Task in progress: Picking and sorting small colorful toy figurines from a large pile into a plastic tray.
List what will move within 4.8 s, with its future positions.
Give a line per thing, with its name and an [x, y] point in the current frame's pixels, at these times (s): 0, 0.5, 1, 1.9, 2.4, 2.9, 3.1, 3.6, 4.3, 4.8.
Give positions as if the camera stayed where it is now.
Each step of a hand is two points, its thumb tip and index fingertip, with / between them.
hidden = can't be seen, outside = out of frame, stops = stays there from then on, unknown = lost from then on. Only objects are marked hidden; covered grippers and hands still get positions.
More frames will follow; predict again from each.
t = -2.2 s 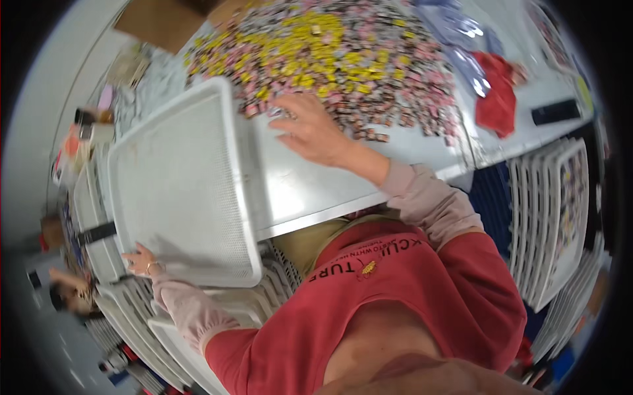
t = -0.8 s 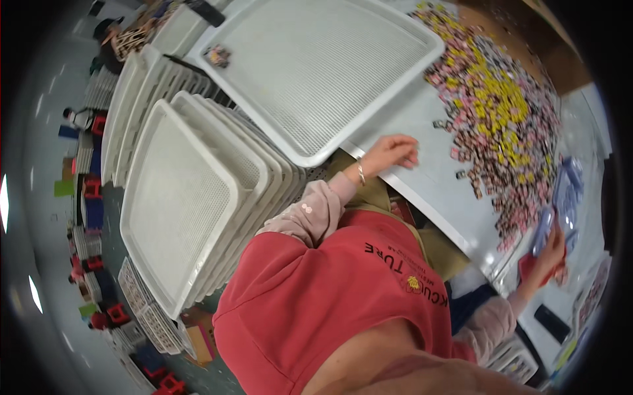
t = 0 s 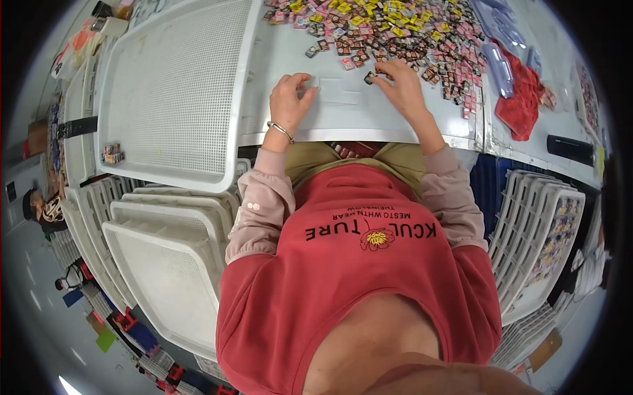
clear plastic blister pack: [338, 94] [338, 97] [338, 100] [340, 96] [337, 101] [334, 97] [333, 98] [337, 99] [357, 89] [348, 96]
small black toy tile: [370, 78] [374, 78] [354, 78] [357, 79] [336, 90] [345, 86] [345, 89] [337, 81] [328, 91] hidden
small pink toy tile: [347, 64] [347, 64] [347, 64] [347, 64] [347, 64] [347, 64] [347, 64] [347, 64] [350, 62] [342, 84]
left hand: [312, 89]/[307, 77] [306, 96]/[305, 87] [310, 94]/[314, 88] [332, 88]/[324, 71] [322, 74]/[311, 67] [322, 92]/[318, 101] [323, 93]/[320, 100] [325, 95]/[327, 104] [326, 98]/[323, 89] [330, 107]/[332, 92]
right hand: [378, 76]/[380, 66] [377, 83]/[376, 69] [354, 87]/[349, 69] [358, 86]/[356, 69] [355, 79]/[352, 73] [343, 91]/[353, 86] [346, 90]/[351, 82] [337, 83]/[338, 80] [350, 63]/[346, 54] [345, 83]/[344, 77]

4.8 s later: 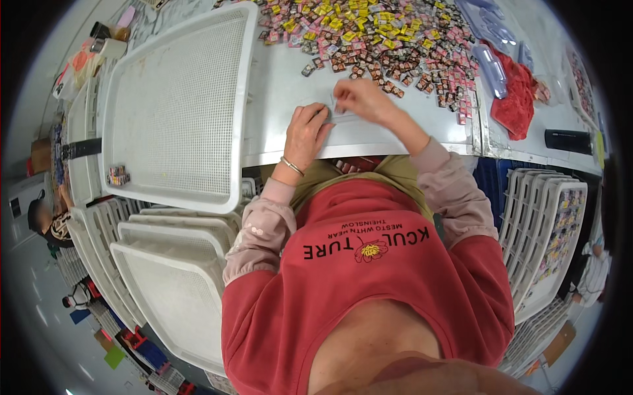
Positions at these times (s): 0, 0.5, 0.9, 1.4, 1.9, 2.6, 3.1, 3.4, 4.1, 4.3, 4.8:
clear plastic blister pack: [344, 113] [346, 96] [346, 97] [334, 104] [337, 109] [338, 100] [339, 102] [339, 104] [348, 105] stops
small pink toy tile: [337, 102] [333, 105] hidden hidden hidden hidden hidden [323, 111] stops
small yellow toy tile: hidden [348, 34] [351, 53] [335, 105] [335, 105] [334, 107] stops
small brown toy tile: hidden hidden hidden hidden hidden hidden [388, 87] [373, 94] [339, 111] stops
small brown toy tile: hidden hidden hidden hidden hidden hidden [397, 91] [413, 97] [363, 101] [354, 108] [350, 110]
left hand: [327, 125]/[328, 110] [328, 127]/[329, 110] [335, 119]/[337, 102] [331, 123]/[335, 108] [329, 121]/[332, 108] [330, 123]/[332, 106] [372, 97]/[381, 88] [390, 90]/[397, 88] [345, 114]/[342, 105] [345, 123]/[347, 108] [342, 126]/[344, 108]
right hand: [340, 100]/[339, 94] [349, 36]/[351, 29] [348, 57]/[344, 52] [341, 101]/[338, 95] [339, 103]/[337, 99] [342, 112]/[338, 110] [398, 96]/[398, 88] [412, 98]/[413, 92] [364, 98]/[362, 95] [355, 105]/[356, 101] [392, 66]/[389, 58]

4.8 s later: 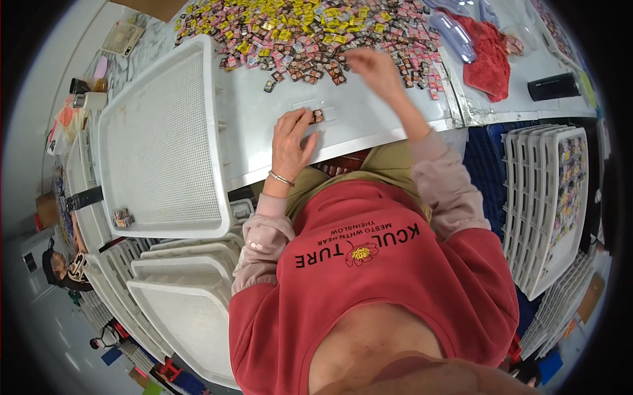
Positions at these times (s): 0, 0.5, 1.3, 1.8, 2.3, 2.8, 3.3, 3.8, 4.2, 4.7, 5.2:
clear plastic blister pack: [314, 113] [311, 114] [311, 116] [302, 113] [304, 117] [306, 116] [306, 116] [310, 114] [297, 118] [312, 116] [312, 116]
small pale blue toy tile: hidden [313, 1] [328, 111] [328, 110] [328, 110] [328, 110] [326, 111] [327, 112] stops
left hand: [313, 132]/[311, 114] [295, 131]/[295, 119] [312, 115]/[305, 103] [325, 136]/[318, 113] [269, 149]/[271, 131] [288, 149]/[295, 128] [298, 143]/[303, 126] [323, 131]/[322, 110] [319, 127]/[323, 110] [334, 46]/[326, 44] [322, 39]/[319, 37]
right hand: [349, 61]/[345, 53] [318, 9]/[316, 3] [324, 104]/[324, 104] [330, 112]/[325, 109] [352, 91]/[345, 84] [344, 111]/[337, 103] [341, 114]/[334, 104] [341, 116]/[331, 105] [346, 74]/[343, 66] [348, 86]/[346, 75] [362, 76]/[357, 68]

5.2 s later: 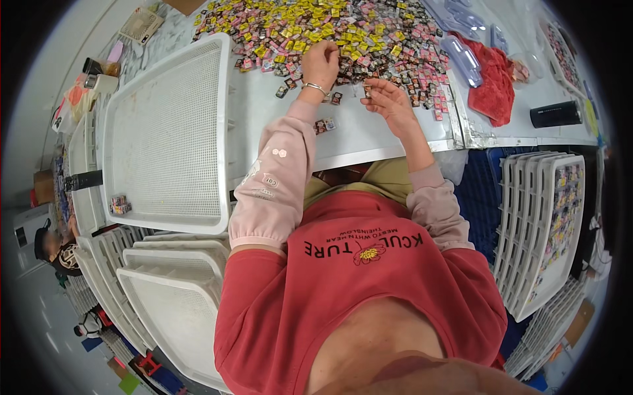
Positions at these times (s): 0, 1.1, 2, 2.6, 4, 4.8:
small yellow toy tile: [334, 47] [309, 89] [305, 109] [302, 121] hidden hidden
small dark toy tile: [367, 91] hidden [375, 100] hidden [315, 117] [313, 118]
left hand: [338, 51]/[335, 49] [283, 113]/[277, 104] [309, 139]/[304, 122] [309, 144]/[301, 126] [315, 142]/[310, 121] [317, 146]/[301, 109]
right hand: [372, 91]/[368, 83] [312, 87]/[308, 81] [369, 100]/[369, 89] [305, 117]/[305, 115] [331, 117]/[316, 113] [321, 109]/[312, 101]

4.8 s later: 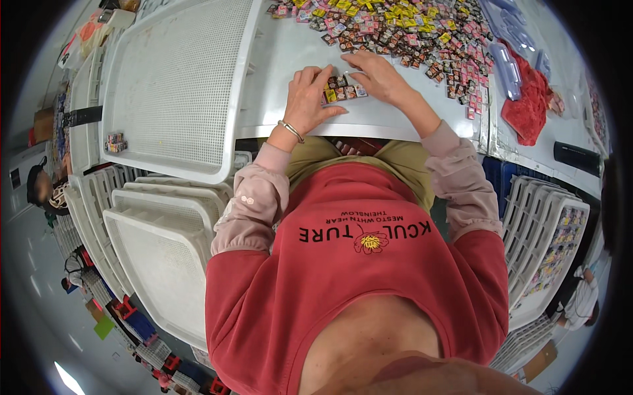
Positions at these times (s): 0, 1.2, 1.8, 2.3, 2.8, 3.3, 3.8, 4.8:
clear plastic blister pack: [337, 90] [328, 48] [149, 114] [143, 122] [149, 127] [138, 135] [121, 112] [119, 118]
small yellow toy tile: [330, 96] [323, 43] hidden hidden hidden hidden hidden hidden
small brown toy tile: [340, 94] [331, 50] hidden hidden hidden hidden hidden hidden
small brown toy tile: [350, 92] [343, 55] hidden hidden hidden hidden hidden hidden
small pale blue toy tile: [361, 91] [358, 61] hidden hidden hidden hidden hidden hidden
small yellow toy tile: hidden [326, 32] [142, 108] [142, 113] hidden hidden hidden hidden
small dark toy tile: [341, 81] [343, 39] hidden hidden hidden hidden hidden hidden
left hand: [340, 110]/[332, 69] [316, 42]/[323, 35] [136, 118]/[140, 110] [139, 123]/[137, 119] [145, 130]/[140, 138] [150, 129]/[143, 131] [133, 103]/[132, 105] [274, 45]/[260, 23]
right hand: [352, 74]/[344, 63] [358, 26]/[349, 22] [346, 65]/[340, 64] [363, 66]/[358, 64] [355, 72]/[351, 69] [351, 74]/[347, 72] [363, 75]/[360, 73] [354, 76]/[351, 72]

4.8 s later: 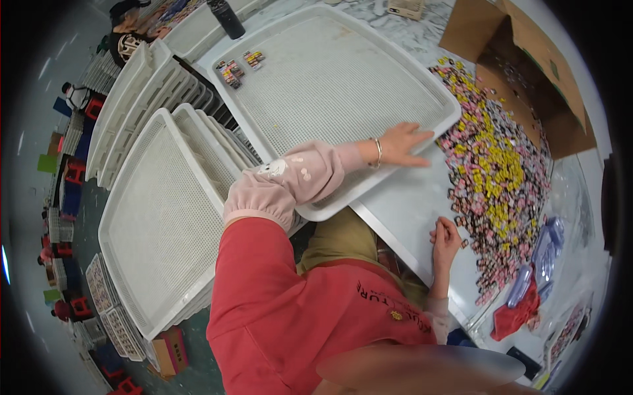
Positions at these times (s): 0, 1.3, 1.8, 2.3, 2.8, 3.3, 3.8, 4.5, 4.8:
clear plastic blister pack: hidden [527, 275] [438, 232] [439, 240] [439, 240] [439, 240] [426, 239] [428, 244] [428, 244]
small pale blue toy tile: hidden hidden [445, 189] [436, 180] [429, 214] [419, 220] [418, 223] stops
small brown toy tile: hidden hidden hidden hidden [449, 202] [437, 233] [423, 231] stops
left hand: [423, 159]/[427, 132] [444, 188]/[448, 178] [454, 199]/[449, 189] [441, 184]/[442, 180] [431, 216]/[433, 211] [423, 219]/[428, 216] [413, 234]/[423, 224] [467, 209]/[471, 206] [455, 173]/[457, 169]
right hand: [439, 223]/[439, 218] [520, 278]/[523, 279] [436, 238]/[441, 233] [491, 213]/[500, 207] [448, 209]/[451, 199] [439, 228]/[439, 228] [427, 230]/[428, 229] [504, 208]/[506, 203] [490, 200]/[492, 194]

